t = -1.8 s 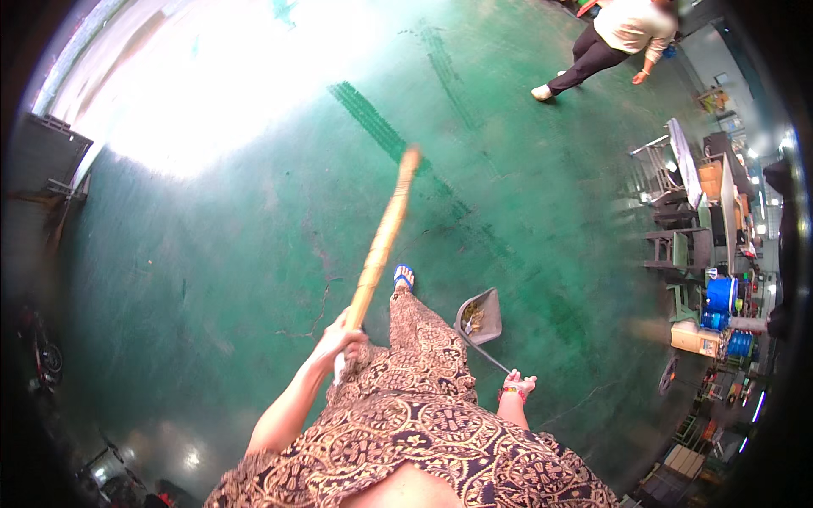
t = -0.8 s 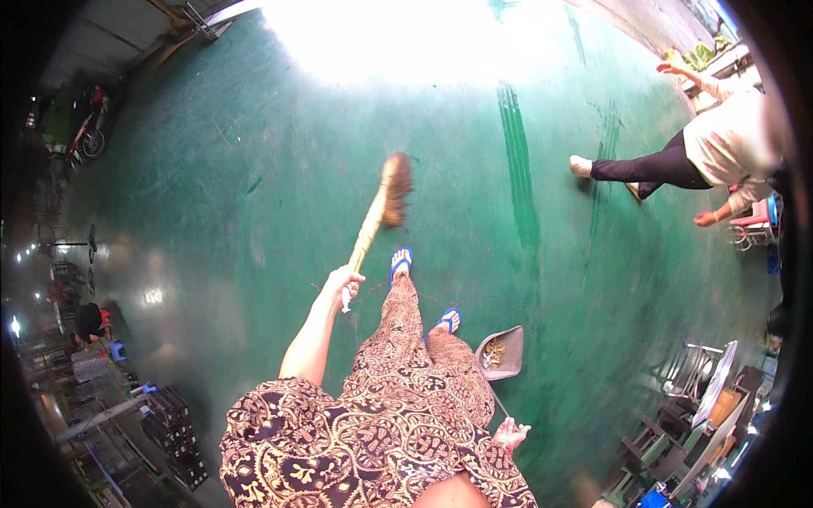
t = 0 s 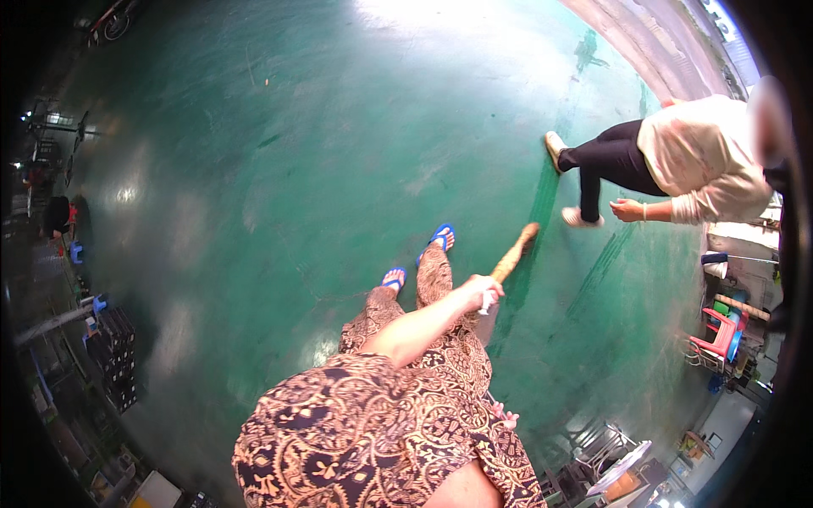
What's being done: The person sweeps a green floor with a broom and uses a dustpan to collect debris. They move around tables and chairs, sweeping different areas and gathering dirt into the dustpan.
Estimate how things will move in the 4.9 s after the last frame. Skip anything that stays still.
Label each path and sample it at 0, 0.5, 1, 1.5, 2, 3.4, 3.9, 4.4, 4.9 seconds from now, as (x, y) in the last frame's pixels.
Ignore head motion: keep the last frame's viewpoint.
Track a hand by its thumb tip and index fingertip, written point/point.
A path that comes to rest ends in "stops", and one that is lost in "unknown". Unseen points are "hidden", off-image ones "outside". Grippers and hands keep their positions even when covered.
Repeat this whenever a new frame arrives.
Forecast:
straw broom with yellow handle: (511, 260) (333, 141) (635, 236) outside hidden hidden hidden hidden hidden
gray long-handled dustpan: (485, 328) (491, 319) (489, 322) (486, 297) (475, 343) stops
left hand: (497, 291)/(491, 285) (345, 222)/(336, 207) (456, 403)/(479, 337) (190, 76)/(201, 87) unknown
right hand: (521, 415)/(510, 414) (526, 415)/(512, 412) (520, 429)/(504, 420) (525, 476)/(511, 462) outside unknown

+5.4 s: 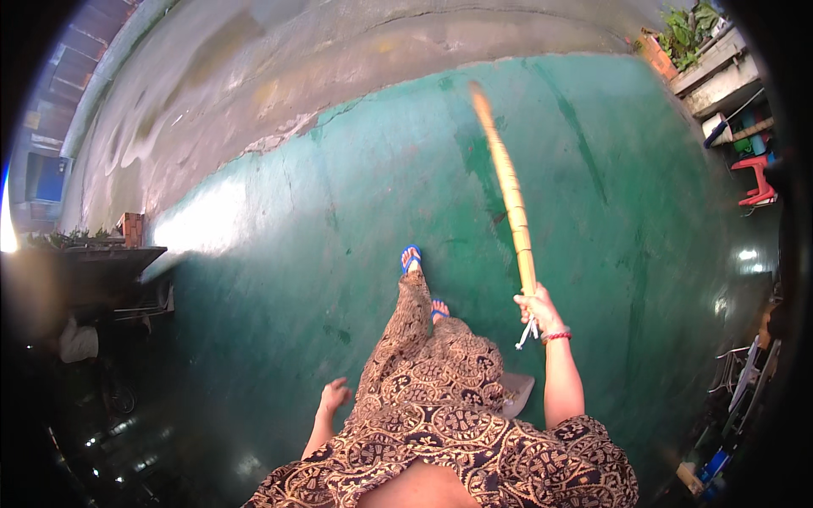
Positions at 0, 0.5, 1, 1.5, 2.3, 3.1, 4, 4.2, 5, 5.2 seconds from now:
straw broom with yellow handle: (511, 197) (477, 167) (455, 147) (627, 128) (436, 100) (363, 95) (271, 185) (315, 116) (219, 306) (190, 326)
left hand: (344, 389)/(344, 378) (294, 332)/(294, 325) (319, 243)/(323, 237) (326, 212)/(329, 209) (354, 206)/(352, 211) (417, 372)/(413, 370) (365, 414)/(361, 409) (353, 388)/(354, 383) (374, 434)/(379, 429) (317, 449)/(318, 448)
right hand: (517, 294)/(523, 289) (503, 229)/(508, 226) (535, 231)/(535, 211) (614, 142)/(619, 148) (483, 149)/(476, 132) (390, 102)/(392, 100) (309, 211)/(320, 197) (333, 159)/(342, 145) (245, 302)/(246, 299) (213, 305)/(217, 305)

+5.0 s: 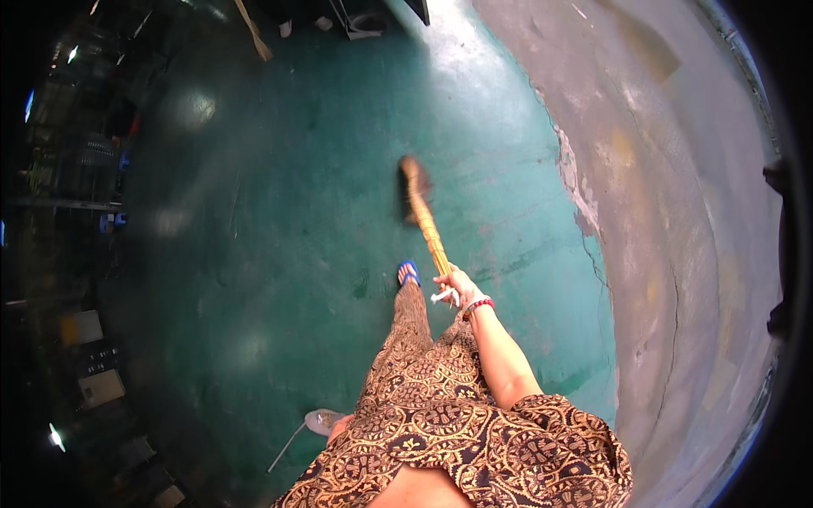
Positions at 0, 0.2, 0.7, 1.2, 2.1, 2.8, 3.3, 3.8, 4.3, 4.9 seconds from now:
straw broom with yellow handle: (424, 221) (385, 193) (562, 179) (429, 119) (501, 37) (324, 57) outside (309, 31) (339, 14) (351, 2)
left hand: (350, 417)/(351, 409) (312, 367)/(311, 357) (298, 312)/(303, 303) (300, 281)/(304, 275) (280, 185)/(285, 185) (283, 141)/(288, 141) (290, 128)/(293, 129) (302, 94)/(305, 97) (324, 106)/(326, 112) (293, 81)/(294, 82)
right hand: (439, 280)/(442, 266) (428, 257)/(427, 241) (551, 214)/(559, 213) (426, 190)/(440, 171) (495, 55)/(501, 60) (351, 73)/(357, 73) (401, 10)/(408, 7) (344, 27)/(348, 32) (360, 22)/(359, 21) outside

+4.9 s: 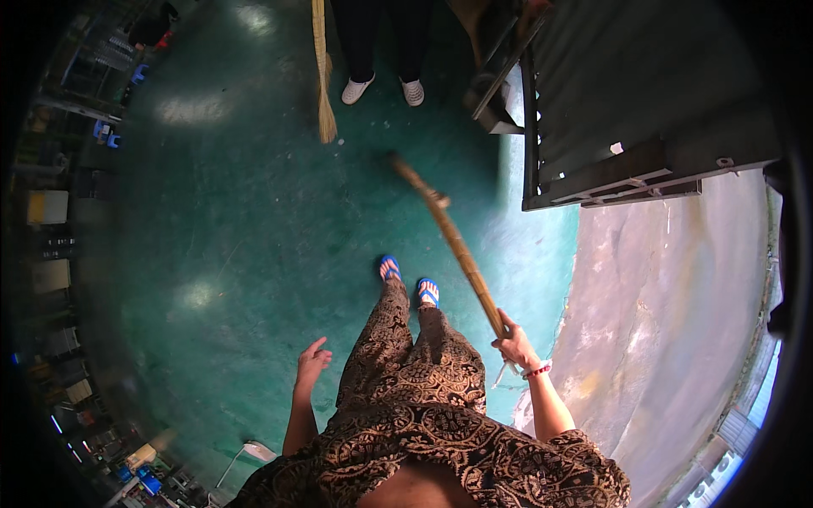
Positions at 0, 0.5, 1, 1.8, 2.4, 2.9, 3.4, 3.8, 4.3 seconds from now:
straw broom with yellow handle: (455, 241) (491, 165) (365, 211) (494, 243) (261, 273) (403, 193) (312, 152) (214, 196) (238, 202)
left hand: (323, 355)/(325, 341) (296, 341)/(297, 330) (315, 320)/(317, 309) (345, 406)/(345, 396) (302, 407)/(301, 398) (291, 384)/(290, 376) (296, 396)/(296, 390) (273, 370)/(274, 365) (337, 360)/(335, 357)
right hand: (494, 343)/(502, 309) (478, 213)/(483, 206) (419, 283)/(418, 259) (524, 301)/(522, 282) (318, 315)/(317, 297) (430, 214)/(427, 215) (312, 203)/(319, 193) (235, 219)/(237, 216) (266, 204)/(267, 198)

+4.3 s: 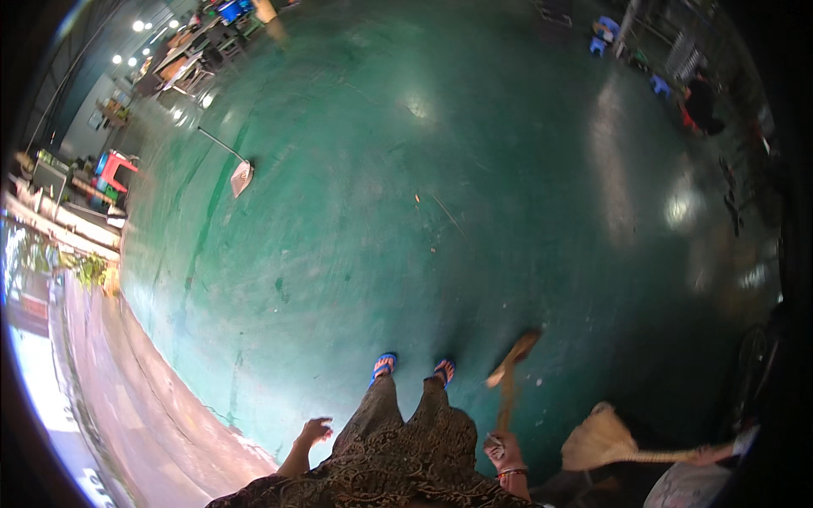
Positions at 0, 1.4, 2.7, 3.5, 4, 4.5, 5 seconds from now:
straw broom with yellow handle: (509, 384) (379, 351) (314, 296) (231, 331) (262, 276) (314, 186) (217, 244)
left hand: (329, 429)/(332, 419) (355, 489)/(354, 481) (347, 357)/(343, 357) (265, 364)/(261, 363) (298, 301)/(286, 302) (319, 215)/(318, 217) (239, 264)/(237, 266)
right hand: (491, 432)/(495, 434) (448, 378)/(442, 371) (501, 348)/(507, 340) (455, 269)/(460, 270) (489, 241)/(497, 241) (463, 256)/(468, 259) (378, 173)/(380, 174)

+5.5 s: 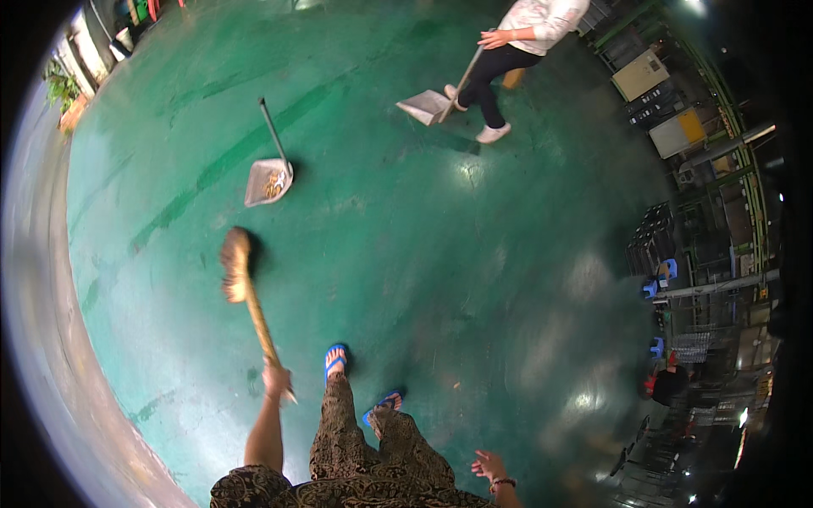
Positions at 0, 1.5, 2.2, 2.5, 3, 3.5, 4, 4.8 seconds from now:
straw broom with yellow handle: (252, 302) (399, 174) (493, 260) (499, 219) (362, 84) (456, 106) (549, 165) (563, 136)
left hand: (284, 371)/(266, 356) (427, 211)/(424, 213) (471, 297)/(465, 290) (468, 228)/(464, 230) (352, 114)/(351, 115) (435, 136)/(431, 126) (528, 153)/(523, 154) (546, 138)/(545, 137)
right hand: (477, 456)/(478, 452) (505, 380)/(502, 376) (473, 401)/(469, 398) (488, 364)/(480, 360) (496, 323)/(490, 322) (538, 271)/(532, 275) (475, 259)/(471, 263) (439, 159)/(431, 170)

